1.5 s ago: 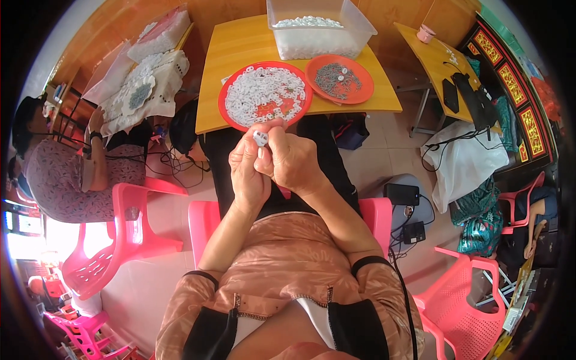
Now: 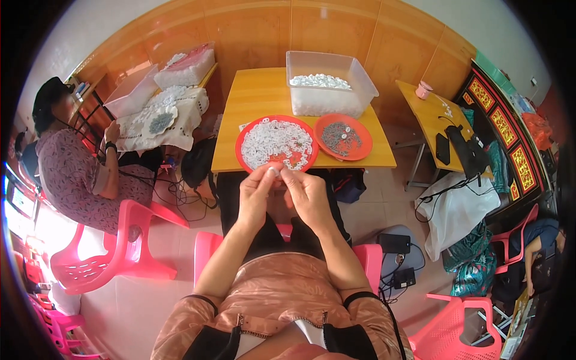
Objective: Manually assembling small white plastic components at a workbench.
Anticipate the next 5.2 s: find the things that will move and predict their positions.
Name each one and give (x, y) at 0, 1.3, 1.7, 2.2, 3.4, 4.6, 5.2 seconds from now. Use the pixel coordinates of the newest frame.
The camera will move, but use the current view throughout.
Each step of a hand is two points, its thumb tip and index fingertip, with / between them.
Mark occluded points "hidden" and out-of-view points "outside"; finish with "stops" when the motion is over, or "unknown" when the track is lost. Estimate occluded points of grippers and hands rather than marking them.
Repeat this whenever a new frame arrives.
small white plastic insert: hidden hidden hidden hidden hidden (279, 166) (271, 175)
left hand: (273, 171)/(280, 165) (300, 156)/(304, 154) (307, 154)/(306, 153) (307, 151)/(304, 149) (287, 154)/(284, 151) (278, 170)/(282, 165) (272, 177)/(276, 174)
right hand: (287, 174)/(282, 181) (352, 147)/(338, 154) (347, 148)/(334, 156) (351, 149)/(338, 155) (315, 159)/(311, 157) (299, 168)/(297, 166) (288, 178)/(289, 177)

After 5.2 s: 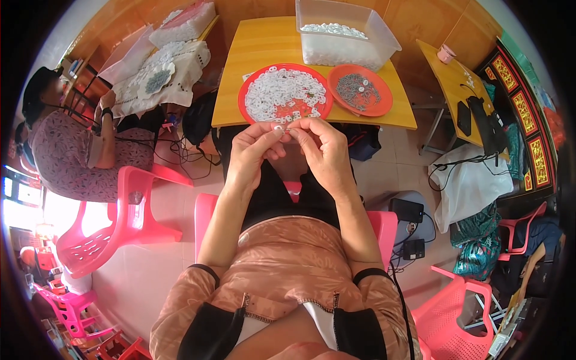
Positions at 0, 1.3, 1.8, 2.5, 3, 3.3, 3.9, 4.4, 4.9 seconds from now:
small white plastic insert: (278, 129) (282, 131) (277, 129) (253, 118) (235, 112) (227, 110) (223, 108) (204, 106) (218, 107)
right hand: (299, 132)/(299, 132) (298, 133)/(298, 131) (299, 132)/(301, 130) (424, 306)/(386, 295) (426, 280)/(385, 293) (278, 259)/(208, 288) outside/(137, 350) (273, 96)/(276, 96) (262, 109)/(262, 108)

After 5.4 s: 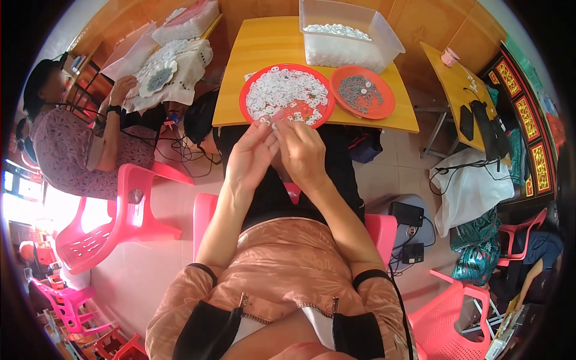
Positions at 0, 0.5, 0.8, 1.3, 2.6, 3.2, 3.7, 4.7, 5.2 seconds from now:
small white plastic insert: (264, 121) (268, 123) (273, 126) (278, 132) (282, 136) hidden hidden hidden hidden
round white plastic housing: (275, 126) (280, 130) (287, 123) (288, 124) (287, 131) (275, 146) (272, 148) (281, 131) (301, 120)
left hand: (260, 123)/(271, 118) (266, 125)/(276, 120) (271, 130)/(278, 125) (279, 134)/(281, 135) (283, 140)/(282, 133) (284, 162)/(288, 137) (281, 162)/(285, 138) (279, 136)/(279, 132) (277, 134)/(279, 133)
right hand: (284, 131)/(282, 123) (287, 134)/(291, 127) (298, 126)/(294, 119) (300, 126)/(294, 119) (296, 135)/(293, 125) (288, 145)/(311, 144) (285, 147)/(311, 151) (291, 137)/(289, 136) (308, 123)/(304, 123)

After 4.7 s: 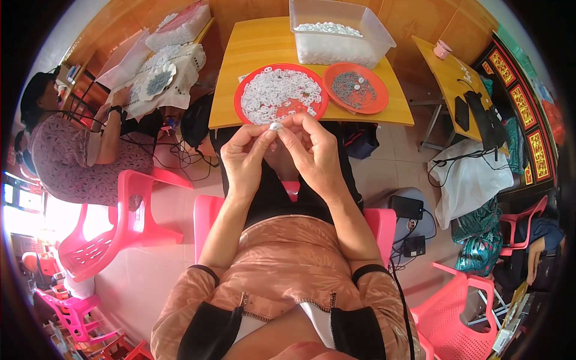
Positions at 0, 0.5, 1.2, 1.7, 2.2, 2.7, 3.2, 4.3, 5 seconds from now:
round white plastic housing: (275, 127) (295, 115) (285, 122) (286, 123) (284, 123) (284, 125) (283, 134) (273, 141) (278, 141)
left hand: (274, 132)/(274, 128) (272, 130)/(274, 130) (276, 134)/(275, 136) (274, 134)/(274, 134) (273, 133)/(273, 134) (275, 134)/(274, 136) (280, 141)/(277, 137) (270, 149)/(288, 134) (278, 147)/(292, 133)
right hand: (285, 132)/(284, 132) (302, 118)/(298, 119) (296, 126)/(291, 128) (297, 125)/(291, 129) (295, 126)/(291, 131) (293, 127)/(289, 132) (294, 136)/(290, 139) (288, 142)/(279, 148) (292, 140)/(281, 143)

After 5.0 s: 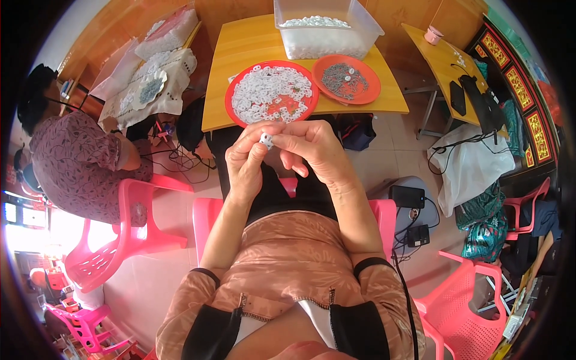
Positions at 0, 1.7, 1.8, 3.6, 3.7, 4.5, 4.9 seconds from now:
left hand: (267, 146)/(280, 130) (244, 137)/(270, 124) (244, 137)/(270, 124) (252, 133)/(274, 124) (251, 133)/(274, 123) (272, 137)/(276, 123) (241, 122)/(248, 103)
right hand: (280, 137)/(270, 141) (262, 150)/(274, 137) (263, 150)/(275, 137) (263, 145)/(275, 139) (263, 144)/(274, 138) (275, 131)/(266, 133) (282, 118)/(284, 127)

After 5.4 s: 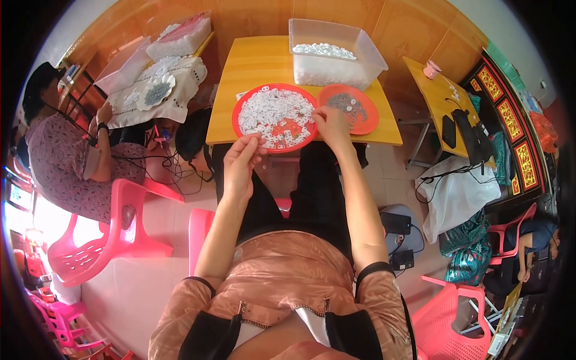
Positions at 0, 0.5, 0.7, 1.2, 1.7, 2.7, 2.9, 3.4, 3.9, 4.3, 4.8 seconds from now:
left hand: (255, 140)/(261, 135) (255, 143)/(257, 139) (256, 143)/(257, 139) (267, 134)/(265, 129) (281, 121)/(281, 117) (269, 148)/(270, 139) (269, 148)/(271, 141) unknown
right hand: (315, 113)/(315, 113) (284, 125)/(287, 122) (281, 126)/(288, 124) (303, 129)/(306, 129) (309, 137)/(309, 132) (290, 149)/(288, 143) (289, 151)/(287, 143) (288, 152)/(286, 142) (288, 152)/(287, 142) (287, 150)/(299, 147) (287, 152)/(301, 151)

